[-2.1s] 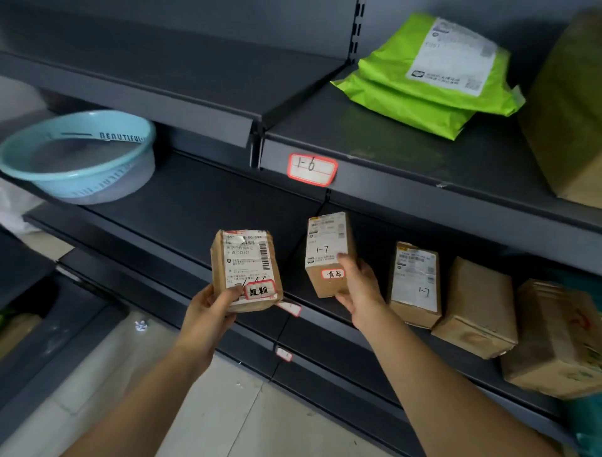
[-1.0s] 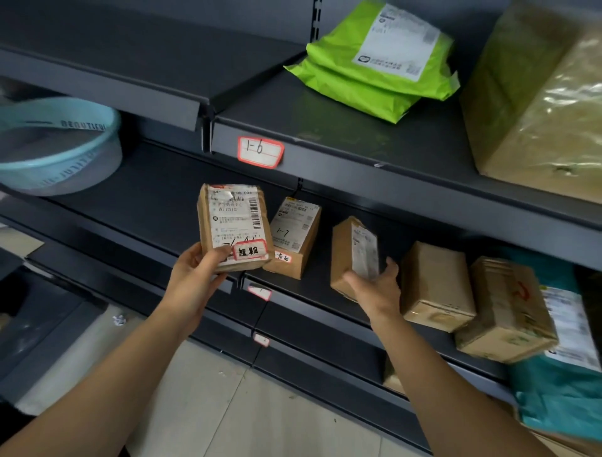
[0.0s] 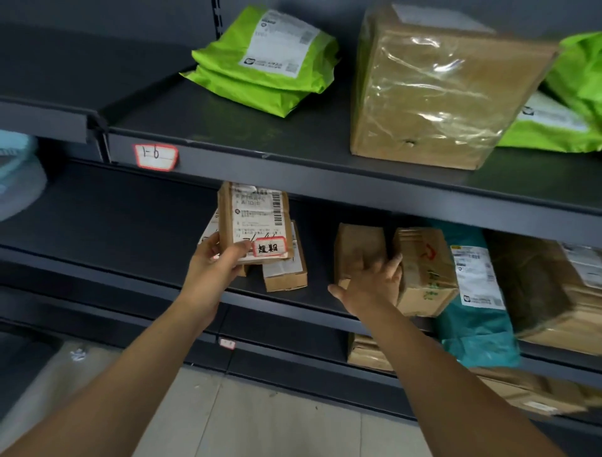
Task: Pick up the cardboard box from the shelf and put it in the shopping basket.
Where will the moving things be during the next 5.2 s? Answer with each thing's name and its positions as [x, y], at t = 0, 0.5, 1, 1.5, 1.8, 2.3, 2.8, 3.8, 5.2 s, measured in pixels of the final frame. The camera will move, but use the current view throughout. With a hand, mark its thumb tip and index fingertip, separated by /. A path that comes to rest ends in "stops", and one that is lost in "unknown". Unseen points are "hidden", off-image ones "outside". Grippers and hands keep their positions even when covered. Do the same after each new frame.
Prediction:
small worn cardboard box with red-bordered sticker: [255, 221] [247, 225] [238, 233] [239, 239] [261, 253] [380, 364] outside hidden hidden
narrow cardboard box with red-bordered sticker: [360, 254] [348, 249] [329, 257] [333, 263] [361, 270] [535, 448] hidden hidden hidden
left hand: [248, 243]/[241, 230] [239, 246]/[229, 232] [233, 255]/[221, 242] [230, 263]/[220, 248] [252, 274]/[249, 257] [375, 392]/[363, 363] outside unknown
right hand: [330, 281]/[361, 246] [332, 299]/[348, 241] [313, 278]/[365, 249] [317, 303]/[354, 272] [347, 321]/[386, 279] outside unknown

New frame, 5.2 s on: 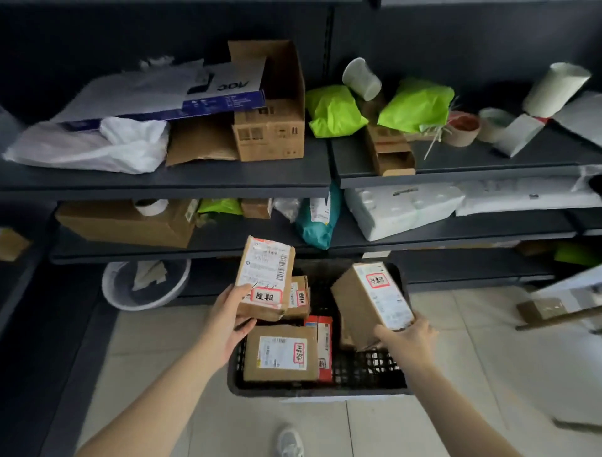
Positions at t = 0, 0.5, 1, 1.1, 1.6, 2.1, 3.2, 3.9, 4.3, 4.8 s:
small worn cardboard box with red-bordered sticker: [264, 278] [278, 267] [278, 273] [278, 273] [288, 283] [330, 301] [360, 352] [361, 360] stops
narrow cardboard box with red-bordered sticker: [372, 303] [334, 302] [329, 300] stops
left hand: [252, 288]/[252, 285] [269, 273]/[270, 272] [272, 282]/[271, 279] [271, 282]/[271, 279] [279, 290]/[280, 286] [317, 299]/[315, 287] [321, 326]/[316, 315] [311, 340]/[311, 328] [306, 350]/[304, 335] [286, 351]/[286, 329]
right hand: [374, 331]/[404, 313] [326, 310]/[357, 309] [311, 310]/[341, 306] [308, 310]/[338, 307] [323, 309]/[342, 303] [356, 306]/[370, 292] [365, 364]/[359, 325] [367, 372]/[361, 333] [368, 361]/[357, 334] [359, 334]/[352, 311]

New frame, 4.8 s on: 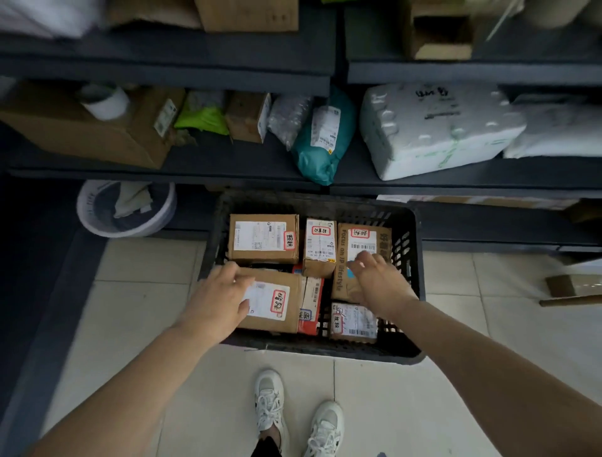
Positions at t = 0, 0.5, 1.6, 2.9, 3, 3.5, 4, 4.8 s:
left hand: [251, 299]/[256, 273] outside unknown
right hand: [351, 289]/[346, 261] outside unknown

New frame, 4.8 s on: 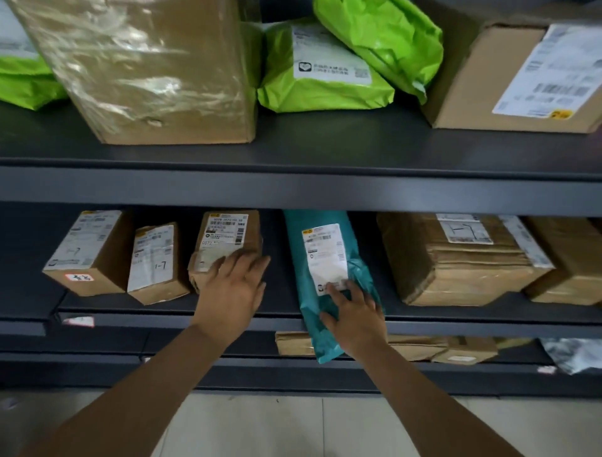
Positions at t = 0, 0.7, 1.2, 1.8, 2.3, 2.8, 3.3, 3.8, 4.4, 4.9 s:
teal plastic mailer: [327, 273] [306, 266] [323, 277] stops
large taped cardboard box marked 1-7: [456, 256] [456, 256] [456, 256] [441, 268] [424, 266] [390, 258] stops
small cardboard box marked 1-6: [527, 245] [527, 245] [527, 245] [527, 245] [527, 245] [513, 250] [469, 266] [437, 255] [429, 259] [429, 259]
oblong cardboard box with red-bordered sticker: [569, 259] [569, 259] [569, 259] [569, 259] [569, 259] [569, 259] [569, 259] [563, 255] [549, 262] [529, 270]
left hand: [258, 283]/[261, 260] [287, 347]/[296, 312] [426, 300]/[412, 259] [428, 307]/[410, 307] [478, 321]/[469, 282] [426, 295]/[425, 262] [445, 289]/[430, 258] [470, 321]/[474, 287] [561, 310]/[523, 268] [565, 324]/[534, 279]
right hand: [321, 309]/[328, 277] [394, 304]/[402, 275] [513, 279]/[550, 276] [500, 309]/[498, 301] [475, 298]/[465, 284] [499, 284]/[514, 249] [477, 304]/[480, 258] [580, 275]/[599, 249] [556, 339]/[568, 272] [578, 309]/outside

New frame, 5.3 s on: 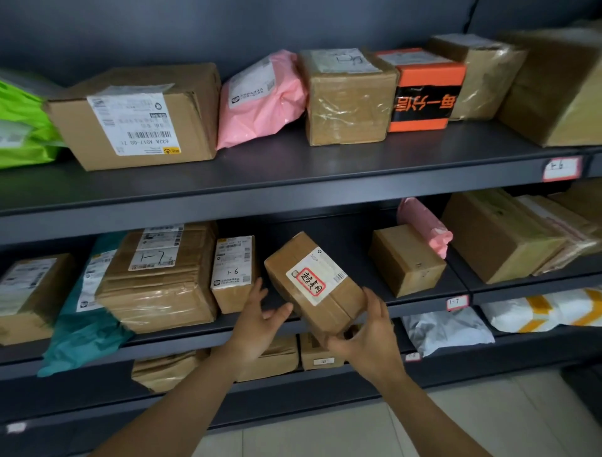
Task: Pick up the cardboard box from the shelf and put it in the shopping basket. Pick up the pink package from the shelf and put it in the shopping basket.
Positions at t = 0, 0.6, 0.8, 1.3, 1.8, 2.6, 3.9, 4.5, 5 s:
oblong cardboard box with red-bordered sticker: [314, 285] [325, 392] outside hidden hidden hidden hidden hidden hidden
left hand: [293, 301]/[261, 273] [301, 351]/[296, 333] [321, 383]/[309, 358] outside unknown
right hand: [318, 337]/[361, 283] [332, 456]/[403, 372] outside unknown

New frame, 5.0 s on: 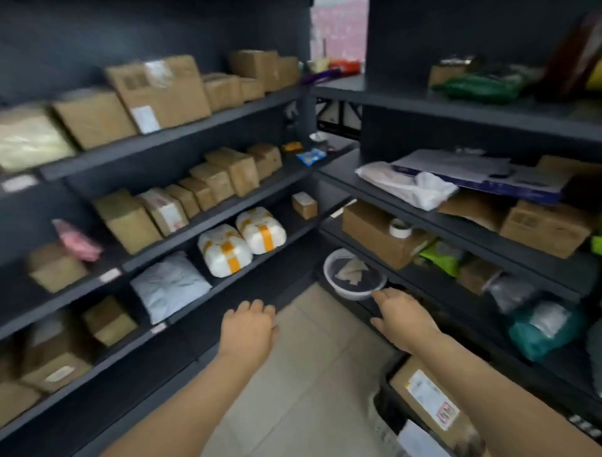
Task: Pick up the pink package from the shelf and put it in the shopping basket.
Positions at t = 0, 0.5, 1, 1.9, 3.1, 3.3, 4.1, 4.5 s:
small light brown cardboard box: [56, 267] [56, 267] [56, 267] [52, 266] outside outside outside outside
small pink package: [76, 240] [76, 240] [76, 240] [76, 240] [76, 240] [76, 240] [70, 238] [48, 266]
left hand: [269, 355]/[262, 336] outside outside outside outside outside outside outside
right hand: [371, 314]/[371, 289] [28, 333]/[33, 292] outside [9, 285]/[28, 264] outside outside [44, 251]/[75, 228] [33, 287]/[35, 273]

